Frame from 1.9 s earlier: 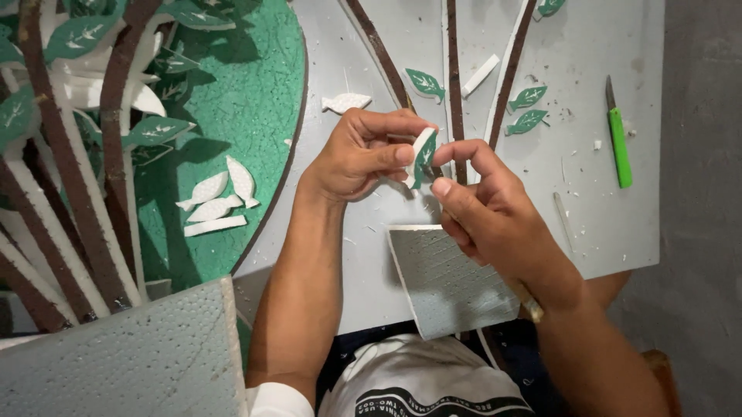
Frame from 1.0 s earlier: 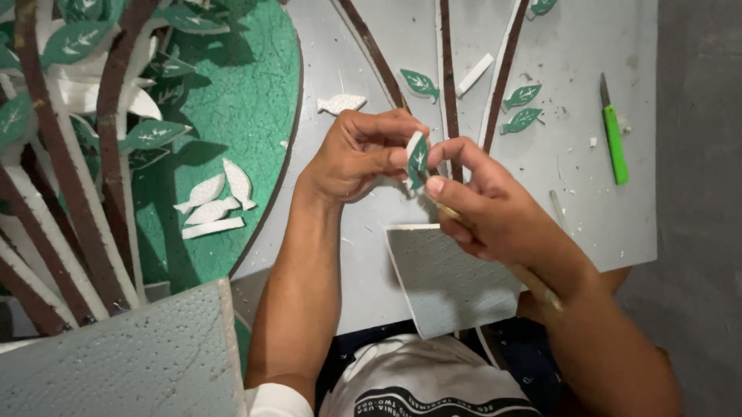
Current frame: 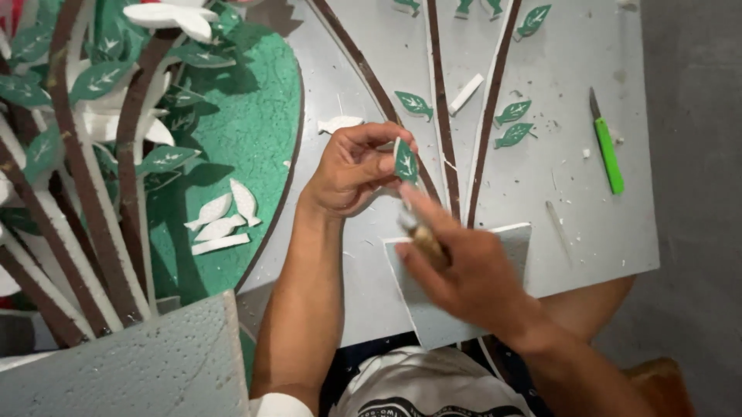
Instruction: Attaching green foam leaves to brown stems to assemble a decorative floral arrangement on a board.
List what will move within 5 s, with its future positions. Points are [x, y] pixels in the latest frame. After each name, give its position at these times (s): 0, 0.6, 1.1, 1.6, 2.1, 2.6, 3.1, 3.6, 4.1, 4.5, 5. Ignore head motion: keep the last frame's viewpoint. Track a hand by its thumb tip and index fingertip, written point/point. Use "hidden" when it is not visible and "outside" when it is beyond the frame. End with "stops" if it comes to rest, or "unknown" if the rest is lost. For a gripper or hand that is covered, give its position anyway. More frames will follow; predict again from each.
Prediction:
wooden-handled carving knife: [431, 248] [464, 221] [456, 244] [455, 246] [469, 256] [472, 259] [486, 191] [470, 131] [416, 19] [440, 81] [546, 194]
green foam leaf with white veins: [405, 162] [402, 162] [406, 162] [408, 163] [411, 167] [402, 159] [405, 164] [406, 91] [351, 16] [354, 22] [354, 22]
left hand: [392, 164]/[403, 137] [394, 164]/[401, 137] [396, 163]/[402, 138] [399, 165]/[403, 140] [403, 168]/[408, 143] [391, 158]/[399, 132] [395, 163]/[403, 136] [348, 140]/[352, 108] [285, 149]/[306, 177] [274, 141]/[305, 168] [338, 138]/[338, 117]
right hand: [402, 250]/[404, 191] [421, 172]/[422, 150] [437, 181]/[419, 160] [431, 183]/[418, 163] [435, 190]/[423, 165] [453, 194]/[438, 156] [459, 135]/[487, 93] [413, 114]/[441, 28] [370, 25]/outside [401, 70]/outside [533, 156]/[530, 108]

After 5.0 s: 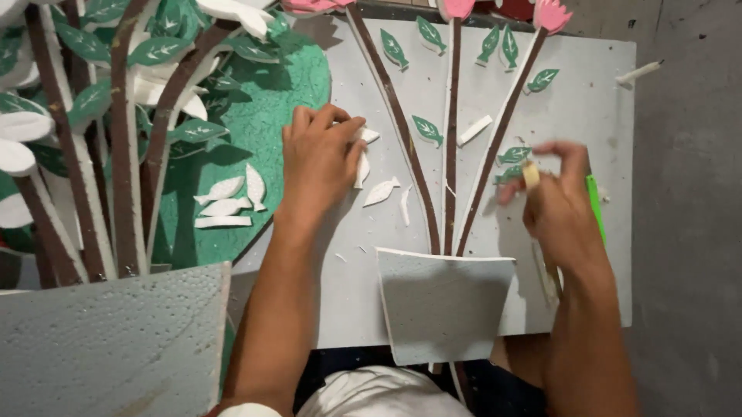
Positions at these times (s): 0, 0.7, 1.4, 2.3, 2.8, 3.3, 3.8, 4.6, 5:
wooden-handled carving knife: [541, 226] [530, 266] [505, 246] [447, 224] [446, 228] [446, 229] [446, 229] [451, 238] [450, 245]
plain green foam leaf with white back: [364, 136] [372, 151] [427, 138] [424, 154] [420, 158] [421, 159] stops
left hand: [359, 146]/[363, 127] [376, 157]/[370, 130] [438, 150]/[429, 128] [413, 156]/[423, 125] [409, 160]/[419, 134] [411, 163]/[422, 139] [413, 162]/[424, 139] [420, 165]/[426, 140] [419, 165]/[426, 139]
right hand: [534, 189]/[537, 149] [519, 237]/[517, 209] [507, 220]/[501, 187] [450, 185]/[442, 153] [449, 178]/[440, 146] [444, 176]/[433, 149] [444, 179]/[433, 150] [444, 183]/[438, 154] [441, 187]/[436, 155]

